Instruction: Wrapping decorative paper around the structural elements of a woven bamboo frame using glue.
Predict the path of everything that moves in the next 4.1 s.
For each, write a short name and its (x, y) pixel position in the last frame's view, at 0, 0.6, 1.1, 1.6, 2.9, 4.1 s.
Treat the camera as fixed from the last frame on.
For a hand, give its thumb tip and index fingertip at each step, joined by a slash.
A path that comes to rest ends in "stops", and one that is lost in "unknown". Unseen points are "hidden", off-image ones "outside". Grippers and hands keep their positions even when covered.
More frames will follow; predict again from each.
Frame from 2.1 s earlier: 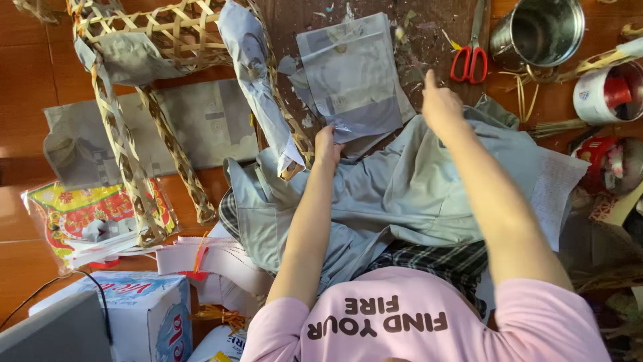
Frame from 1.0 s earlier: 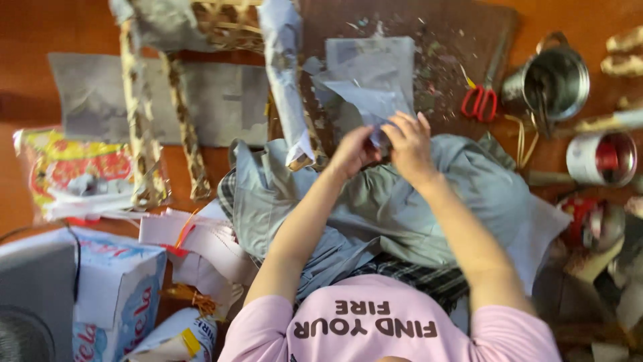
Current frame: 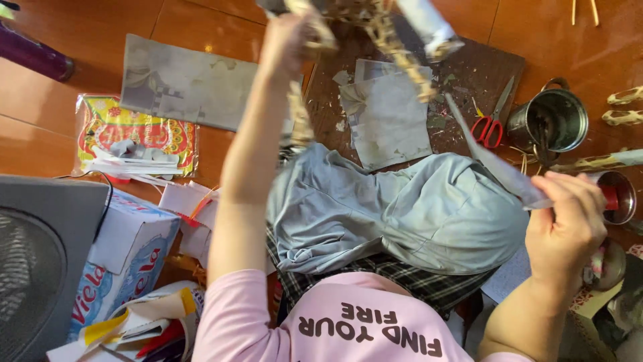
woven bamboo animal frame: (352, 25) (392, 44) (392, 44) (392, 44) (392, 44) (383, 68)
grey paper sheet: (494, 161) (408, 220) (410, 248) (408, 204) (324, 84) (322, 82)
pale blue-grey cloth: (392, 211) (377, 223) (376, 216) stops
left hand: (309, 13)/(314, 20) (316, 182)/(299, 174) (256, 169)/(252, 172) (285, 129)/(283, 119) (291, 46)/(291, 38) (317, 67)/(301, 53)
right hand: (551, 197)/(543, 181) (477, 217)/(455, 200) (471, 223)/(445, 208) (455, 238)/(444, 215) (312, 37)/(323, 36) (324, 97)/(325, 80)

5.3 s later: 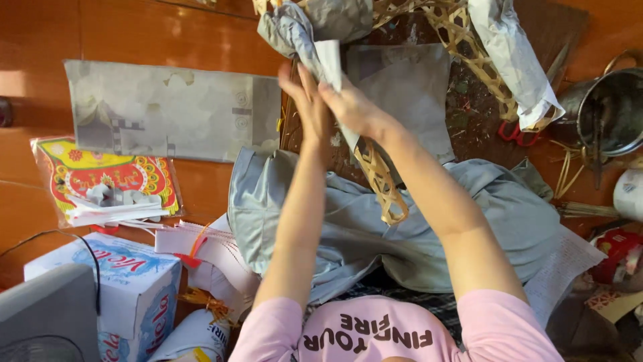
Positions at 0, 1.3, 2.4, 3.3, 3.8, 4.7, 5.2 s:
woven bamboo animal frame: (392, 40) (376, 11) (394, 15) (266, 13) (244, 93) stops
grey paper sheet: (321, 70) (292, 43) (366, 56) stops
grey paper sheet: (404, 96) (404, 96) (404, 96) (404, 96) (404, 96) (399, 132) (388, 129)
wooden glue brush: (597, 141) (597, 141) (597, 141) (593, 134) (571, 124) (609, 133) (414, 120)
left hand: (302, 67)/(286, 61) (311, 55)/(320, 42) (375, 138)/(369, 111) (294, 101)/(320, 102) (367, 171)/(345, 161) (359, 166)/(346, 146) (355, 161)/(360, 152)
right hand: (321, 83)/(319, 68) (284, 58)/(291, 20) (409, 136)/(376, 129) (559, 146)/(566, 142) (551, 144)/(554, 145) (577, 166)/(575, 158) (429, 162)/(430, 133)

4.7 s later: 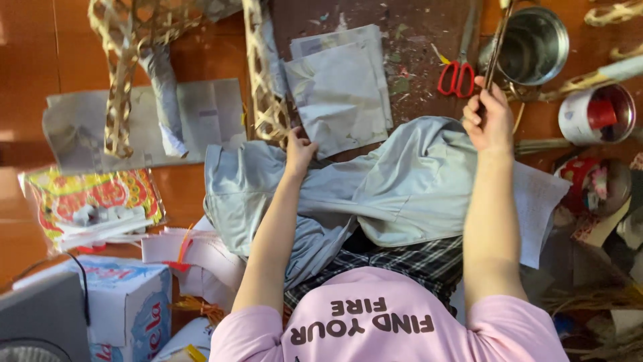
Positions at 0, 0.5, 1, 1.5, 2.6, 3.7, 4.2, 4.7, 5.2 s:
grey paper sheet: (337, 99) (328, 100) (333, 94) (335, 94) (345, 88) (351, 82) (353, 87) (342, 86) (339, 85)
wooden glue brush: (496, 45) (348, 82) (323, 151) (360, 139) (361, 57) (272, 61) (303, 83) (365, 155) (418, 24)
left hand: (316, 143)/(302, 128) (314, 140)/(317, 132) (315, 127)/(325, 127) (315, 132)/(321, 128) (325, 129)/(327, 124) (329, 117)/(338, 115) (335, 129)/(338, 125) (319, 125)/(326, 122) (314, 123)/(323, 119)
right hand: (489, 86)/(484, 78) (372, 121)/(366, 95) (338, 189)/(341, 165) (380, 178)/(382, 158) (367, 98)/(369, 91) (295, 85)/(290, 95) (306, 105)/(302, 100) (382, 178)/(378, 162) (420, 58)/(418, 52)

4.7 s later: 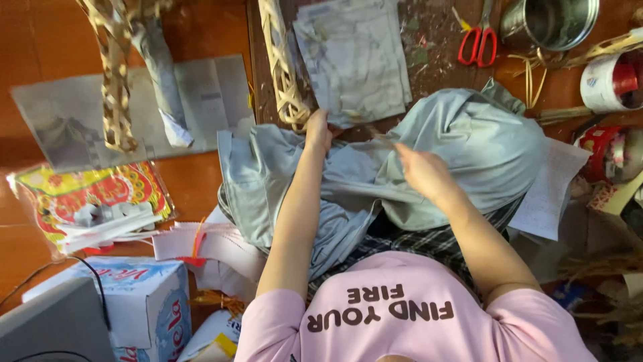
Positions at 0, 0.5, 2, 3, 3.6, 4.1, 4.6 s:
woven bamboo animal frame: (186, 35) (186, 35) (186, 35) (165, 24) (190, 41) stops
grey paper sheet: (354, 62) (350, 61) (395, 87) (393, 193) (279, 68) (276, 62) (271, 62)
wooden glue brush: (380, 136) outside hidden hidden (531, 56) stops
left hand: (328, 105)/(334, 102) (324, 104)/(332, 99) (288, 101)/(287, 81) (290, 60)/(295, 61) (186, 78)/(228, 60) (224, 81)/(228, 80) (224, 85)/(230, 84)
right hand: (403, 161)/(397, 145) (441, 27)/(438, 20) (481, 64)/(462, 57) (412, 151)/(394, 146) outside outside outside

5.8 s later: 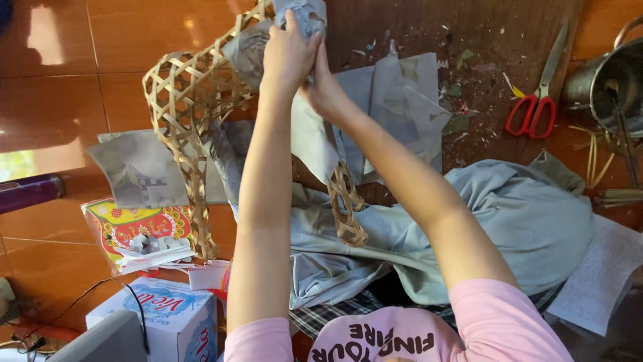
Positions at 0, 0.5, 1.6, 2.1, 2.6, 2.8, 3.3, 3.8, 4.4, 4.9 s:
woven bamboo animal frame: (241, 85) (232, 78) (227, 78) (230, 69) stops
grey paper sheet: (309, 106) (320, 95) (293, 65) (303, 77) (313, 72) stops
grey paper sheet: (400, 113) (400, 113) (400, 113) (400, 113) (400, 113) (397, 100) (410, 106) (418, 104) (417, 100) (400, 105)
wooden glue brush: (623, 131) (623, 131) (623, 131) (623, 131) (623, 131) (623, 131) (623, 131) (623, 131) outside (583, 90)
left hand: (317, 36)/(283, 8) (309, 37)/(285, 2) (303, 120)/(322, 115) (302, 65)/(303, 56) (273, 86)/(274, 77) (322, 130)/(330, 125) (380, 140)/(377, 123) (378, 137)/(380, 132) (379, 140)/(377, 122) (377, 138)/(372, 116)
right hand: (293, 76)/(324, 26) (350, 123)/(314, 143) (281, 130)/(288, 97) (312, 135)/(310, 122) (376, 123)/(387, 114) (399, 127)/(416, 119) (403, 125)/(394, 120) (571, 83)/(585, 71) (631, 108)/(623, 103) (575, 148)/(566, 135)

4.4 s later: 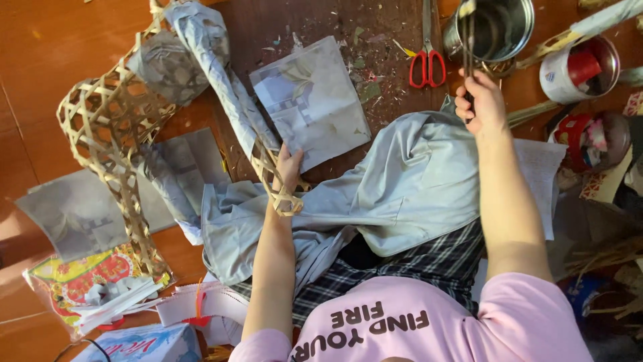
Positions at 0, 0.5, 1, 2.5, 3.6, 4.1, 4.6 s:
woven bamboo animal frame: (161, 106) (161, 106) (161, 106) (161, 106) (161, 106) (126, 128) (188, 60)
grey paper sheet: (311, 104) (308, 109) (302, 112) (290, 106) (264, 158) (351, 159) (320, 232)
wooden glue brush: (468, 50) (416, 66) (287, 100) (277, 100) (394, 183) stops
left hand: (302, 148)/(297, 133) (304, 148)/(294, 130) (306, 146)/(294, 136) (291, 147)/(299, 144) (231, 183)/(241, 173) (113, 294)/(121, 278) (102, 148)/(113, 140)
right hand: (471, 74)/(465, 71) (433, 111)/(425, 103) (314, 122)/(314, 115) (321, 126)/(307, 101) (298, 153)/(294, 153) (450, 166)/(443, 159) (413, 223)/(411, 220)

